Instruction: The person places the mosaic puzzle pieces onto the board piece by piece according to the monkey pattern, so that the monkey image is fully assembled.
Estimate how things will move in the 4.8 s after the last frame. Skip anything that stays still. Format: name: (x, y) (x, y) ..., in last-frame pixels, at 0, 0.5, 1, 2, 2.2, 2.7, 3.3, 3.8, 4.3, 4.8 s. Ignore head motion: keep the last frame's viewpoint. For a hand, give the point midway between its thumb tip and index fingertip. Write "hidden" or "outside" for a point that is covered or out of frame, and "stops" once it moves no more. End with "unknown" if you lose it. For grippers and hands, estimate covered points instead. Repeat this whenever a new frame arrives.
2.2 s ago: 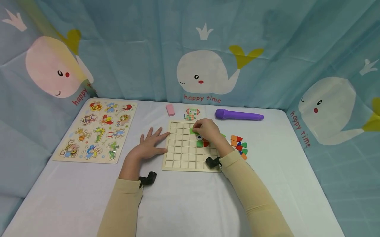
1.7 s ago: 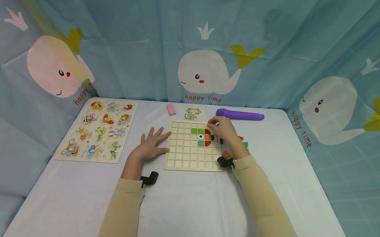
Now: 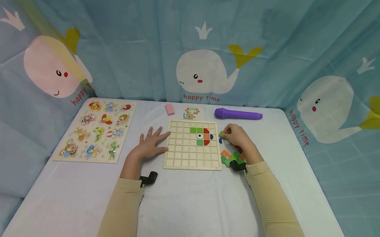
green square tile: (222, 134) (215, 126) (202, 125) (187, 128) stops
right hand: (219, 135) (213, 126) (200, 124) (183, 128) (183, 129) (195, 128) (214, 129) (231, 132) (236, 135) (235, 138)

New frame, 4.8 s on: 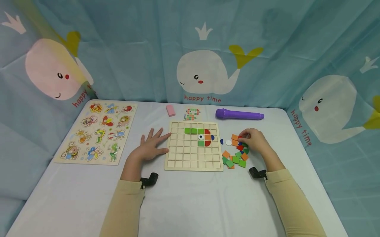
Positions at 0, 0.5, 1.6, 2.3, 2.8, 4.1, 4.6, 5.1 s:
red quarter-circle tile: (240, 138) (239, 132) (211, 125) (189, 127) (181, 130) stops
right hand: (237, 138) (233, 135) (206, 125) (185, 125) (177, 128) (204, 129) (228, 132) (232, 137)

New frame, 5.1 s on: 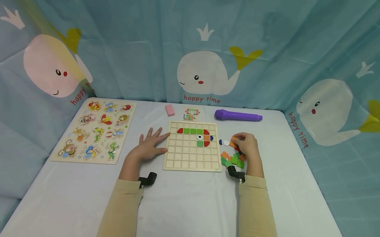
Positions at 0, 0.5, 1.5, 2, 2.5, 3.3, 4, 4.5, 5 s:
orange square tile: (233, 139) (229, 134) (185, 137) (179, 136) stops
blue semicircle tile: (220, 142) (220, 142) (220, 142) (220, 142) (220, 142) (220, 142) (222, 141) (219, 138) (206, 134)
right hand: (230, 138) (225, 136) (181, 135) (175, 134) (184, 134) (217, 140) (218, 141) (216, 139) (202, 135)

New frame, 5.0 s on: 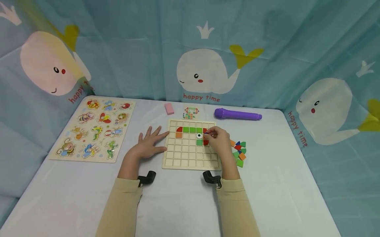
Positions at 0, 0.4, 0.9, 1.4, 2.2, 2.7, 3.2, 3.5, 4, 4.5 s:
blue semicircle tile: (205, 133) (193, 135) (179, 137) (174, 135) stops
right hand: (202, 134) (189, 134) (175, 134) (169, 132) (174, 129) (192, 130) (203, 131) (210, 133) (221, 140) (222, 140)

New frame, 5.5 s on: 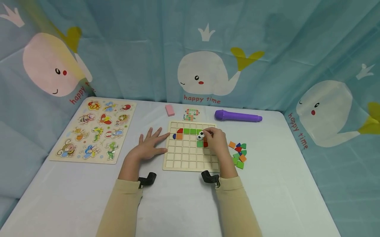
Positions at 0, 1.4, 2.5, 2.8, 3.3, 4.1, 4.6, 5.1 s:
round white eye tile: (202, 134) (187, 137) stops
green square tile: (234, 161) (234, 161) (234, 161) (234, 161) (234, 161) (232, 152) (198, 144) (188, 142)
right hand: (199, 132) (183, 136) (213, 134) (222, 136) (231, 147) (230, 153) (196, 143) (185, 141)

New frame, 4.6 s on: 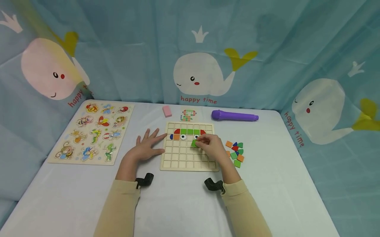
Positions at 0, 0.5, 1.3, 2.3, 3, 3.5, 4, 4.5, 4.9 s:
green square tile: (195, 144) (184, 142) stops
red quarter-circle tile: (235, 149) (235, 149) (235, 149) hidden hidden (235, 148) (235, 146) (234, 144) (229, 139)
right hand: (193, 143) (182, 141) (183, 141) (216, 141) (232, 147) (231, 148) (229, 148) (229, 147) (223, 141)

